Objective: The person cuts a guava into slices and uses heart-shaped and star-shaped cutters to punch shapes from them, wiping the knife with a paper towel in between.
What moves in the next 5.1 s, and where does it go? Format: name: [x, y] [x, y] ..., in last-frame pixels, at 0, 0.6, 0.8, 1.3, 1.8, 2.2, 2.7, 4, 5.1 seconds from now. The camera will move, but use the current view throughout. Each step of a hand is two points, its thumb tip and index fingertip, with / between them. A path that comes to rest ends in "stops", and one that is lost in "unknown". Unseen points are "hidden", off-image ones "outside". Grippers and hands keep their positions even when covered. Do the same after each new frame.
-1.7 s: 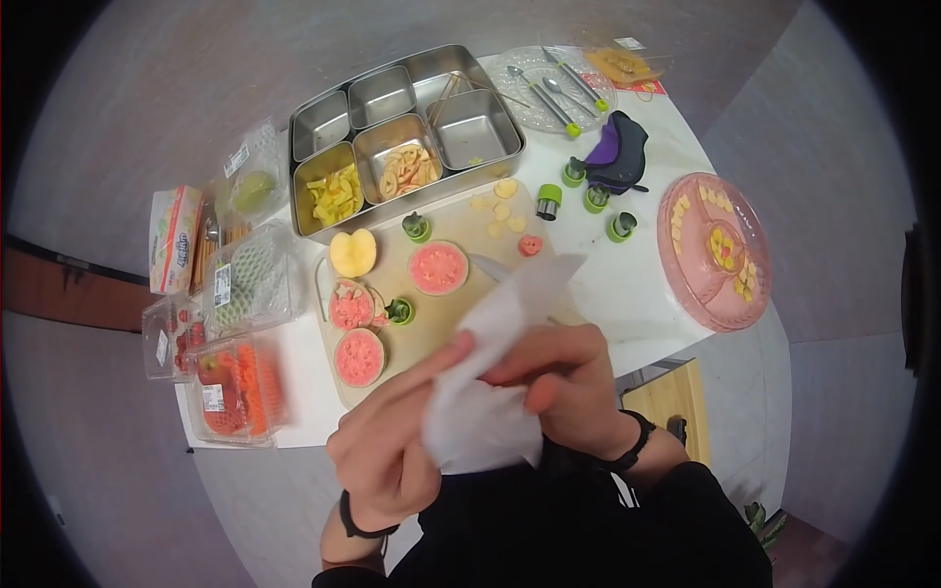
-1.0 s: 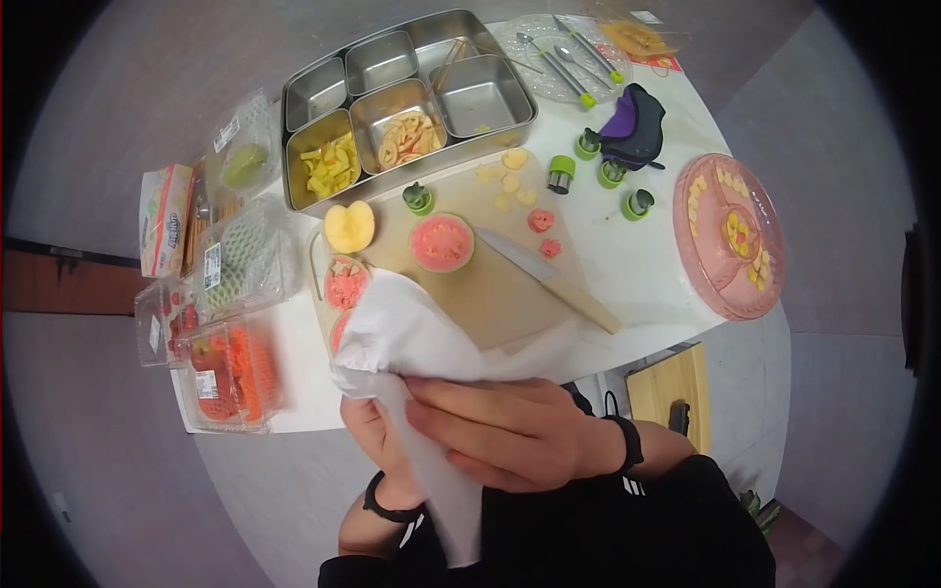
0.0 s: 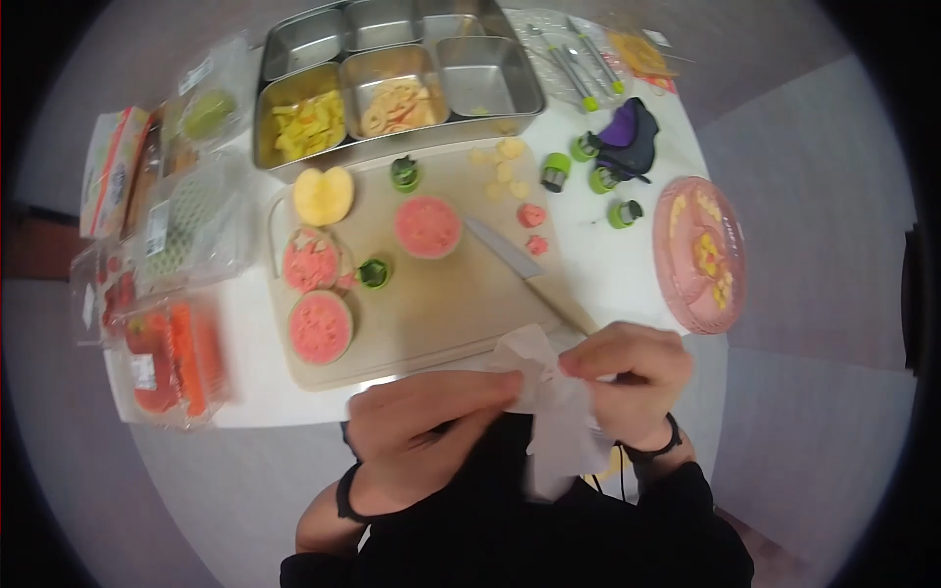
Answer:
white paper towel: [554, 412] [680, 139] [676, 132] [682, 125] [506, 284] [494, 341] [495, 283] [535, 335] [679, 145]
left hand: [489, 397]/[495, 373] [301, 387]/[266, 335] [324, 386]/[269, 323] [344, 389]/[271, 315] [497, 388]/[452, 272] [398, 352]/[426, 291] [405, 319]/[426, 262] [463, 353]/[462, 317] [337, 379]/[275, 320]
right hand: [571, 371]/[572, 360] [686, 116]/[686, 99] [675, 111]/[675, 93] [696, 126]/[709, 108] [616, 290]/[629, 245] [549, 338]/[559, 251] [534, 303]/[548, 256] [620, 309]/[612, 272] [707, 164]/[697, 130]

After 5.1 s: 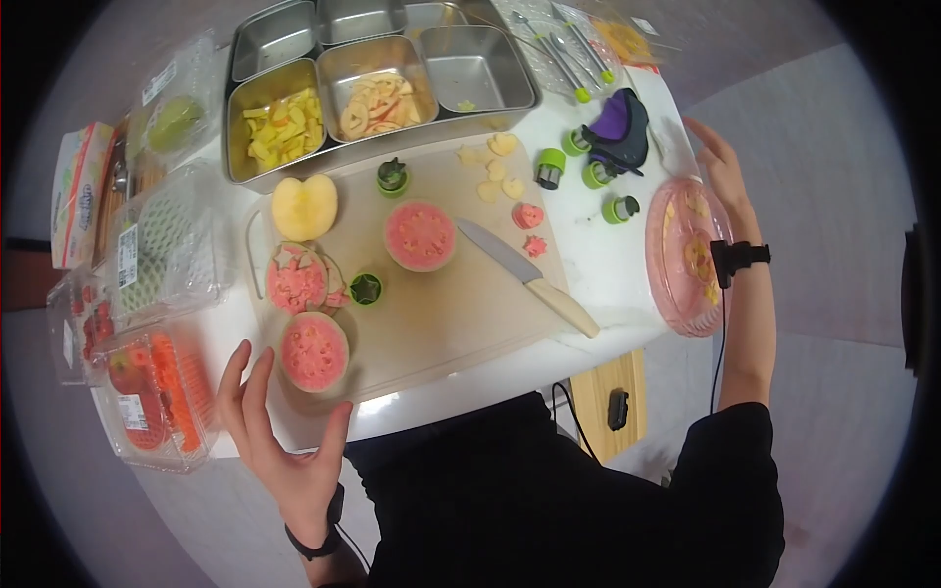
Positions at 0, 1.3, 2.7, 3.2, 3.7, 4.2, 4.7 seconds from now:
knife with cream handle: [531, 276] [549, 287] [531, 285] [519, 286] [513, 284] [520, 282] [521, 282]
guava half with blossom end: [313, 351] [330, 362] [324, 374] [337, 363] [335, 353] stops
left hand: [338, 405]/[266, 352] [350, 388]/[304, 344] [341, 397]/[299, 345] [347, 393]/[320, 332] [342, 387]/[326, 322] [346, 377]/[324, 314] [365, 302]/[360, 271]
right hand: [698, 155]/[687, 120] [583, 322]/[570, 308] [553, 322]/[547, 293] [541, 322]/[537, 291] stops

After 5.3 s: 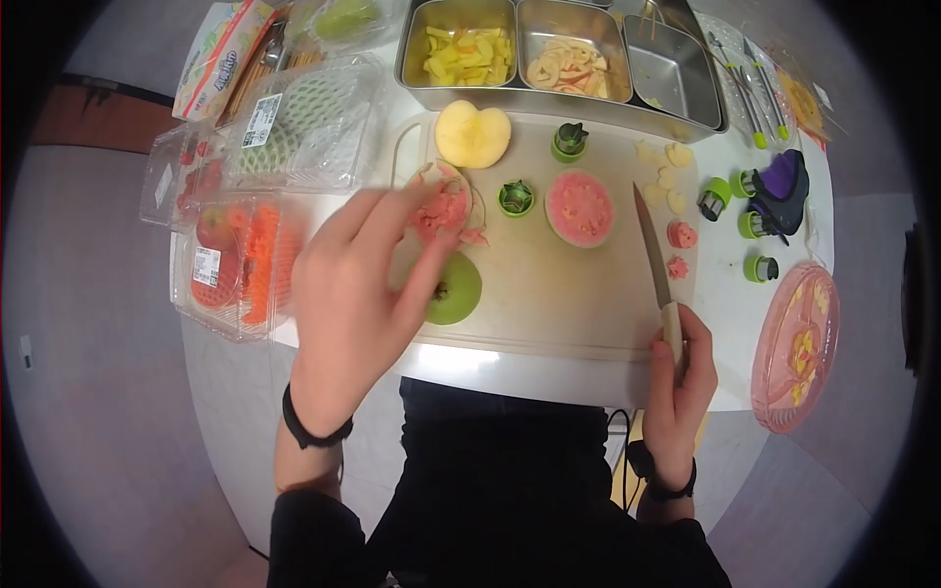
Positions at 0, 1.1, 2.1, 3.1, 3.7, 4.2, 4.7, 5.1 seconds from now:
knife with cream handle: [666, 297] [636, 315] [556, 341] [551, 354] [552, 354] [550, 355] stops
guava half with blossom end: [448, 287] [516, 301] [515, 311] [524, 307] stops
left hand: [445, 252]/[437, 200] [537, 334]/[501, 269] [522, 325]/[521, 304] [522, 330]/[524, 301] [521, 330]/[520, 300] [523, 329]/[520, 301] [525, 328]/[524, 302] [522, 329]/[522, 311]
right hand: [662, 343]/[671, 310] [637, 366]/[646, 304] [588, 417]/[569, 350] [580, 415]/[568, 359] [580, 414]/[571, 359] [579, 414]/[569, 360] [590, 422]/[576, 369] [579, 423]/[568, 368]

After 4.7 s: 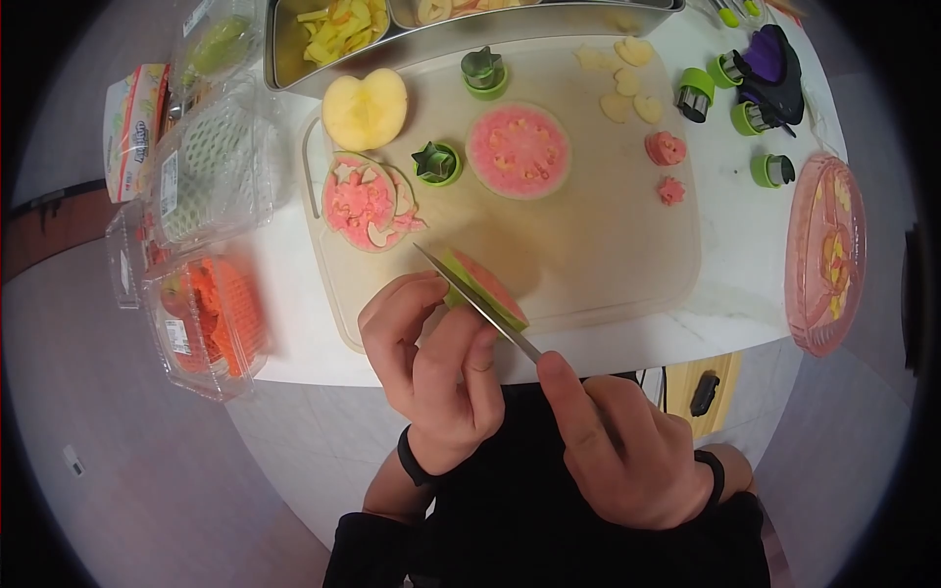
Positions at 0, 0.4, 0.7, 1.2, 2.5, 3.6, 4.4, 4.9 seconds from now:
knife with cream handle: [526, 347] [528, 351] [522, 339] [522, 335] [518, 343] [511, 353] [508, 331] [541, 347]
guava half with blossom end: [476, 295] [477, 298] [476, 297] [474, 297] [464, 302] [463, 295] [464, 292] [494, 309]
left hand: [481, 324]/[467, 295] [479, 323]/[470, 305] [473, 327]/[480, 317] [474, 321]/[481, 313] [474, 317]/[467, 308] [457, 308]/[446, 300] [477, 322]/[439, 283] [514, 333]/[460, 290]
right hand: [595, 410]/[555, 362] [582, 413]/[545, 362] [581, 410]/[540, 352] [580, 407]/[538, 345] [564, 385]/[547, 337] [558, 393]/[555, 356] [559, 378]/[548, 326] [594, 410]/[578, 347]

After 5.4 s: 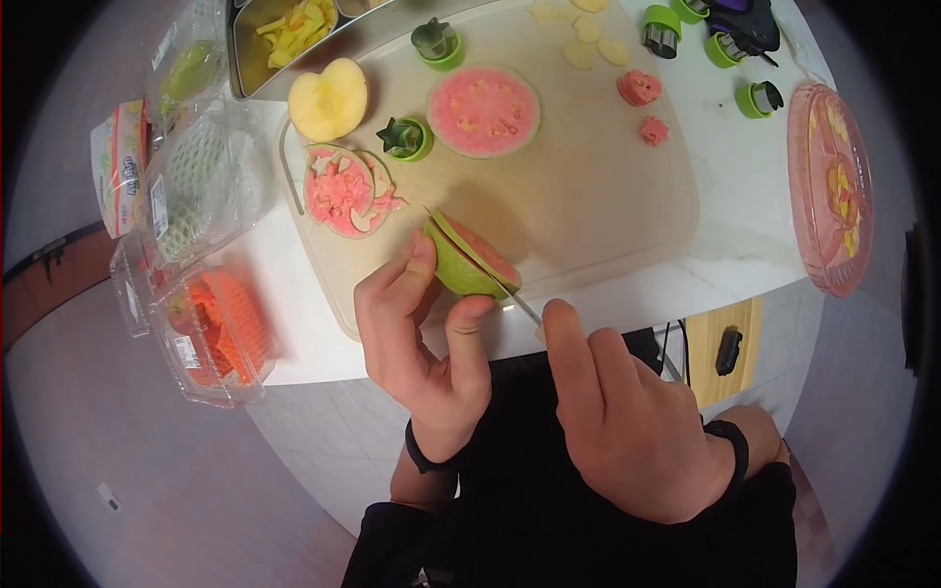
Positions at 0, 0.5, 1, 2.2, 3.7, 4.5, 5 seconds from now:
knife with cream handle: [535, 318] [544, 308] [526, 291] [512, 274] [609, 181] stops
guava half with blossom end: [463, 265] [469, 257] [466, 248] [436, 253] [342, 224] stops
round pink guava slice: hidden [488, 244] [488, 230] [490, 207] [490, 207] [496, 209] [502, 232]
left hand: [484, 287]/[421, 240] [488, 275]/[432, 229] [494, 272]/[425, 216] [439, 277]/[371, 213] [350, 272]/[348, 197] [465, 270]/[495, 182] [482, 270]/[466, 203]
right hand: [585, 370]/[564, 309] [605, 366]/[580, 294] [572, 338]/[555, 278] [559, 329]/[542, 262] [633, 257]/[624, 185] [755, 108]/[769, 62] [736, 75]/[714, 25]

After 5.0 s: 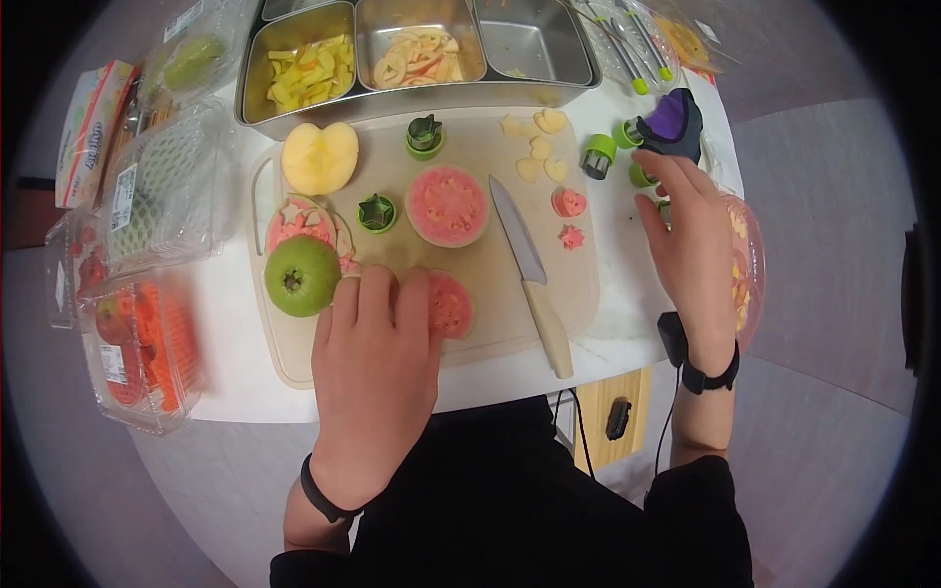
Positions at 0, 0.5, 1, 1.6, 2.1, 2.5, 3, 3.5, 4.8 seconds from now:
green star-shaped cutter: [376, 213] [376, 213] [376, 213] [376, 213] [376, 213] [428, 213] [448, 327] [434, 321] hidden
left hand: [423, 336]/[423, 279] [432, 333]/[410, 283] [431, 338]/[405, 297] [409, 358]/[397, 322] [405, 370]/[397, 339] [388, 378]/[378, 346] [417, 391]/[410, 342] [413, 392]/[403, 346] [391, 392]/[379, 363]
right hand: [650, 200]/[644, 160] [661, 192]/[667, 152] [648, 183]/[651, 154] [689, 159]/[684, 131] [411, 235]/[384, 173] [428, 256]/[406, 185] [455, 347]/[423, 304] [439, 344]/[402, 297] [326, 255]/[335, 260]

